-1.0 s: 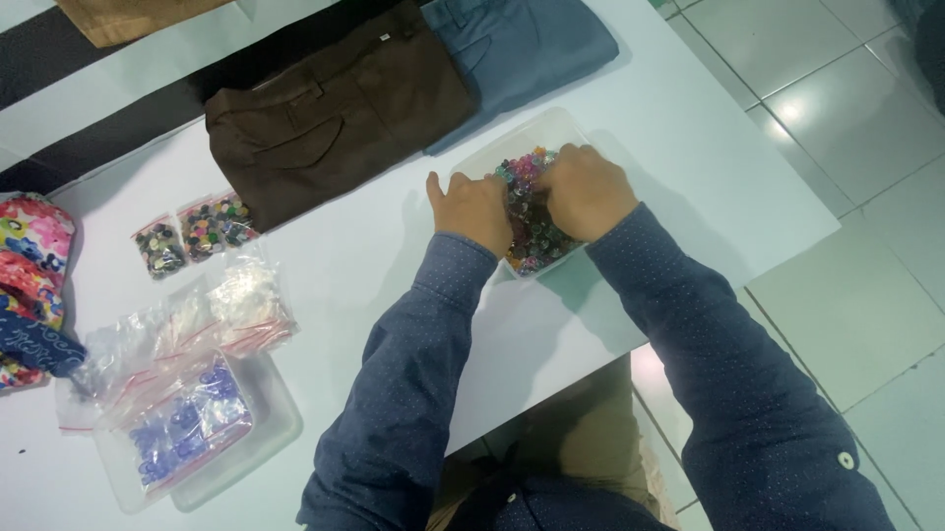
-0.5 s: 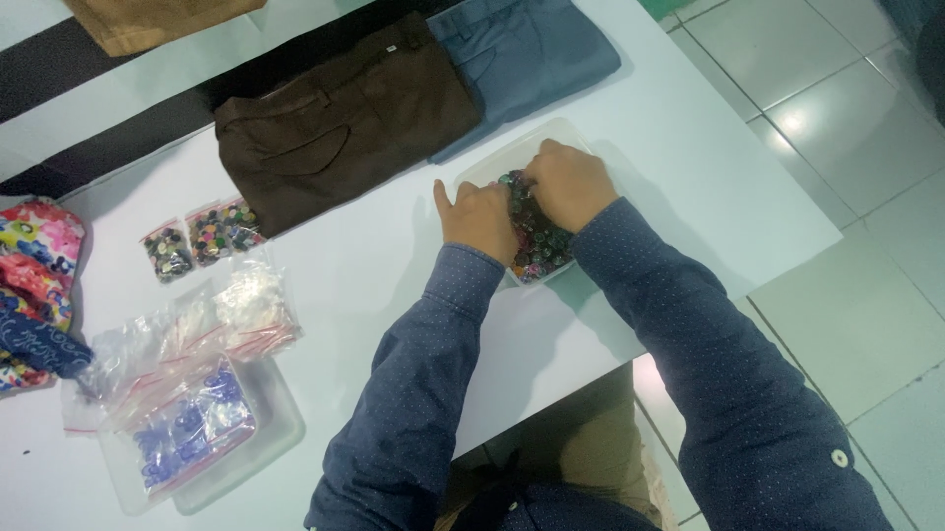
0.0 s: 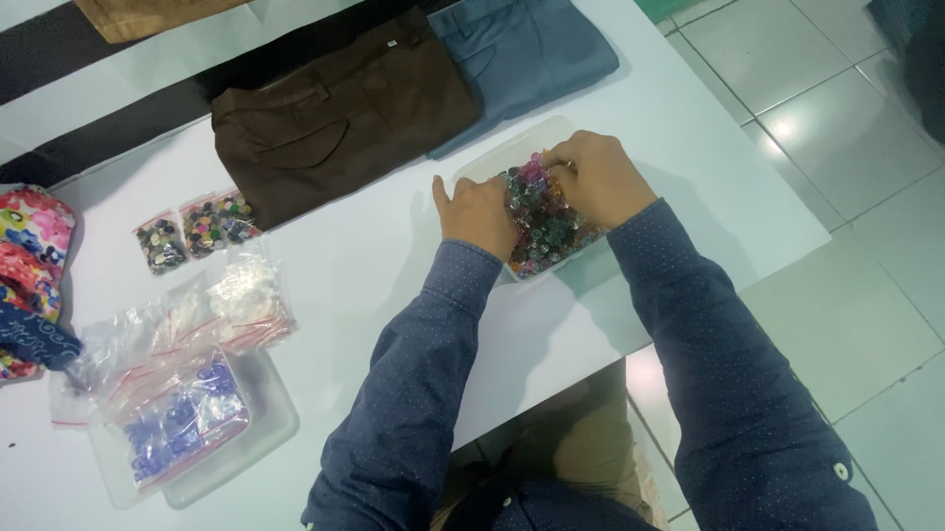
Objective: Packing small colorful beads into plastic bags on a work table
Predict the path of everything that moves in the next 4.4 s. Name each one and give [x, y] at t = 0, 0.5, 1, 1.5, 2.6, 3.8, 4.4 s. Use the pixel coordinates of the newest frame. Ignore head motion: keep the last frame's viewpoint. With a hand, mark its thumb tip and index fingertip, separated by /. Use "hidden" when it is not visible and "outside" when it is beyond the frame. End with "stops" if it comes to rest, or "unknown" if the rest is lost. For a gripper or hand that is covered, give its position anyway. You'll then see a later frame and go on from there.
left hand: [497, 215]/[503, 204] [496, 220]/[496, 192] [508, 210]/[511, 202] [514, 208]/[515, 193] [331, 267]/[334, 257] [338, 265]/[341, 253] [340, 262]/[341, 255]
right hand: [556, 165]/[543, 164] [545, 180]/[547, 173] [539, 179]/[533, 174] [528, 191]/[523, 187] [347, 261]/[338, 252] [352, 259]/[345, 254] [350, 259]/[347, 254]

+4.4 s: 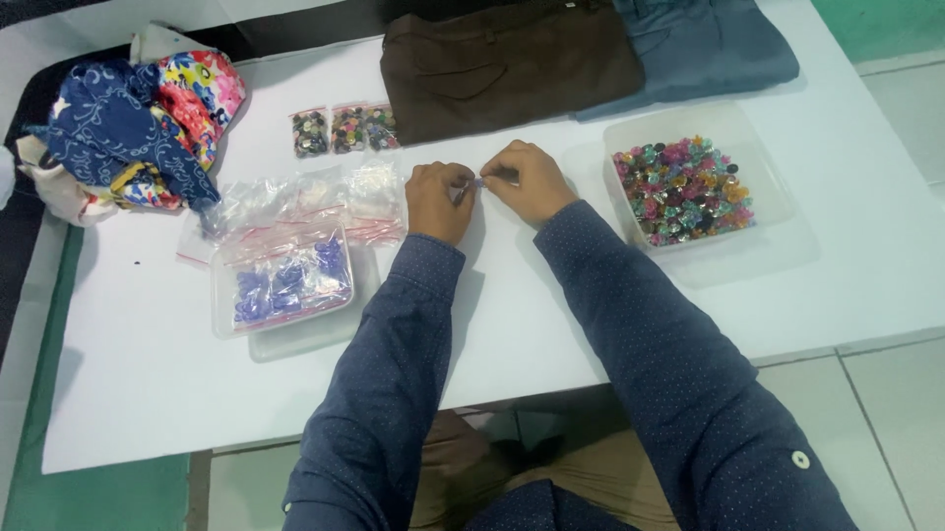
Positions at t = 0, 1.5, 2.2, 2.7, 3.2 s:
left hand: [468, 187]/[471, 180] [475, 187]/[472, 179] [475, 174]/[456, 154] [473, 170]/[455, 156] [584, 212]/[603, 197]
right hand: [487, 179]/[484, 174] [483, 183]/[484, 177] [488, 175]/[487, 163] [491, 177]/[491, 157] [753, 210]/[713, 208]

